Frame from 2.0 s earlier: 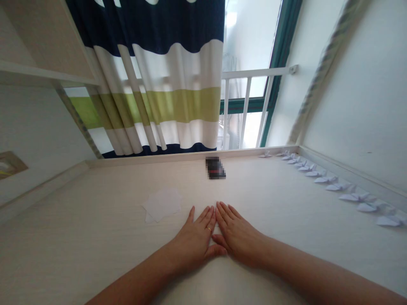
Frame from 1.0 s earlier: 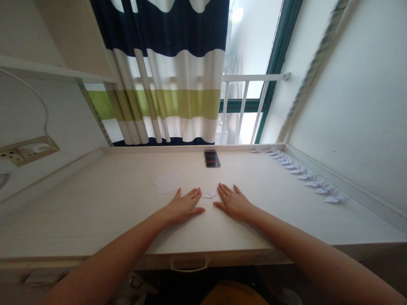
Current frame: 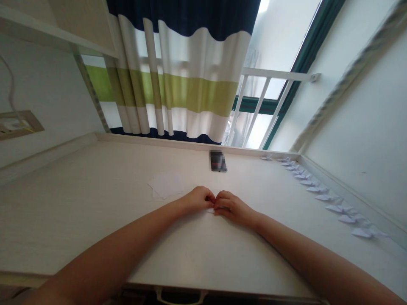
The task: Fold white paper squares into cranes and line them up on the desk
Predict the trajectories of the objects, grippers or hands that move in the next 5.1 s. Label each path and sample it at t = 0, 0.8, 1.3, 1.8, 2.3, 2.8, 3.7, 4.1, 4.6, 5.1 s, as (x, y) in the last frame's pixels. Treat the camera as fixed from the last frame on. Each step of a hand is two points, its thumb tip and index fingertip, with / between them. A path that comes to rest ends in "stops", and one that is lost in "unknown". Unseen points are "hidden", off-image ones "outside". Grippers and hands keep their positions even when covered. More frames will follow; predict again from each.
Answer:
right hand: (216, 212)/(215, 211) (215, 209)/(212, 213) (215, 206)/(216, 211) (215, 206)/(216, 209) (219, 207)/(217, 210) (212, 208)/(217, 208) (219, 207)/(215, 211) (221, 214)/(221, 221) (216, 227)/(210, 225) (219, 216)/(216, 219)

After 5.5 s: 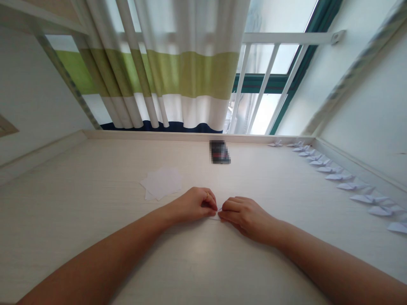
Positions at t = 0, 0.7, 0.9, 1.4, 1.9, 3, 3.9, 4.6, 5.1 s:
right hand: (224, 218)/(220, 220) (224, 218)/(225, 220) (225, 217)/(226, 220) (225, 219)/(229, 222) (224, 218)/(230, 223) (225, 213)/(221, 218) (224, 210)/(224, 215) (226, 210)/(225, 216) (228, 212)/(225, 212)

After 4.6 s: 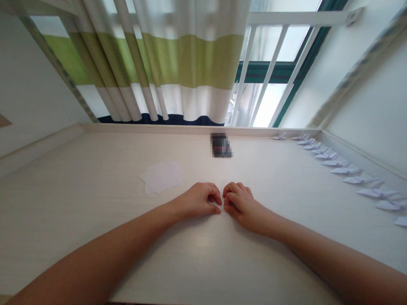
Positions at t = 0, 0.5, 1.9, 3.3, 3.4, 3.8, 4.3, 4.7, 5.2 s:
folded white paper piece: (222, 207) (223, 207) (224, 207) (223, 205) (222, 205) (223, 206) (221, 202) (226, 199) (224, 197)
left hand: (220, 211)/(222, 208) (221, 211)/(222, 207) (225, 209)/(223, 205) (223, 208)/(222, 201) (223, 208)/(221, 201) (225, 209)/(221, 200) (226, 206)/(222, 199) (225, 198)/(223, 201) (223, 198)/(226, 197)
right hand: (228, 204)/(227, 210) (230, 206)/(227, 206) (227, 203)/(228, 204) (230, 211)/(229, 206) (230, 211)/(230, 206) (230, 210)/(232, 209) (230, 205)/(233, 206) (228, 204)/(227, 203) (231, 199)/(227, 201)

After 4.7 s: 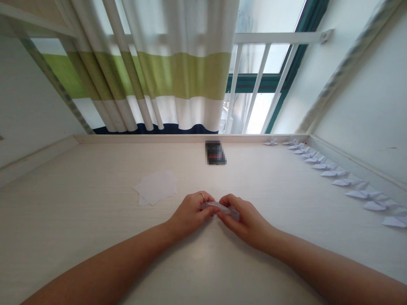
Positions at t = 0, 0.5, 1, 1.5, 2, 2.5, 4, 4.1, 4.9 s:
folded white paper piece: (219, 208) (218, 205) (221, 205) (221, 205) (216, 218) (216, 218) (219, 216) stops
left hand: (219, 207)/(217, 209) (217, 207)/(220, 205) (219, 205)/(223, 205) (220, 210)/(224, 206) (214, 212)/(221, 214) (217, 215)/(220, 218) stops
right hand: (221, 213)/(221, 212) (225, 208)/(221, 209) (235, 206)/(224, 208) (226, 205)/(224, 210) (223, 221)/(224, 225) (223, 221)/(218, 224) (220, 211)/(223, 218) (221, 211)/(223, 218) (224, 212)/(223, 217)

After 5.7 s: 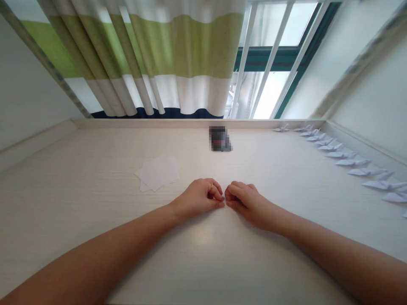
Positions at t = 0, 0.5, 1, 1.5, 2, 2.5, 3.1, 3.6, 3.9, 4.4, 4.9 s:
right hand: (229, 200)/(232, 205) (233, 200)/(233, 206) (221, 197)/(231, 204) (231, 207)/(226, 205) (225, 204)/(227, 209) (226, 206)/(227, 211) (226, 202)/(229, 209) (225, 203)/(230, 209) (226, 203)/(229, 210) stops

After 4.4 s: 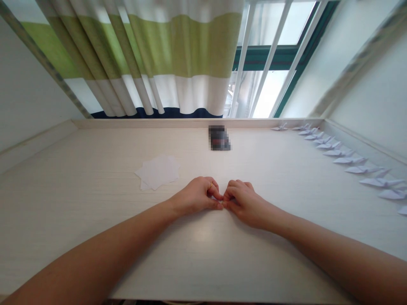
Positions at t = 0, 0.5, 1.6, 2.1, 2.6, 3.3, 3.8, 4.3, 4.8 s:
left hand: (225, 207)/(222, 205) (222, 202)/(221, 206) (225, 205)/(222, 205) (223, 206)/(222, 206) (225, 208)/(224, 205) (220, 197)/(223, 194) (219, 195)/(224, 199) (221, 200)/(225, 200) (222, 200)/(223, 200)
right hand: (225, 200)/(228, 206) (228, 200)/(229, 206) (233, 200)/(235, 204) (224, 199)/(232, 200) (231, 200)/(229, 197) (224, 213)/(217, 220) (227, 205)/(223, 207) (227, 204)/(223, 207) (228, 199)/(224, 204)

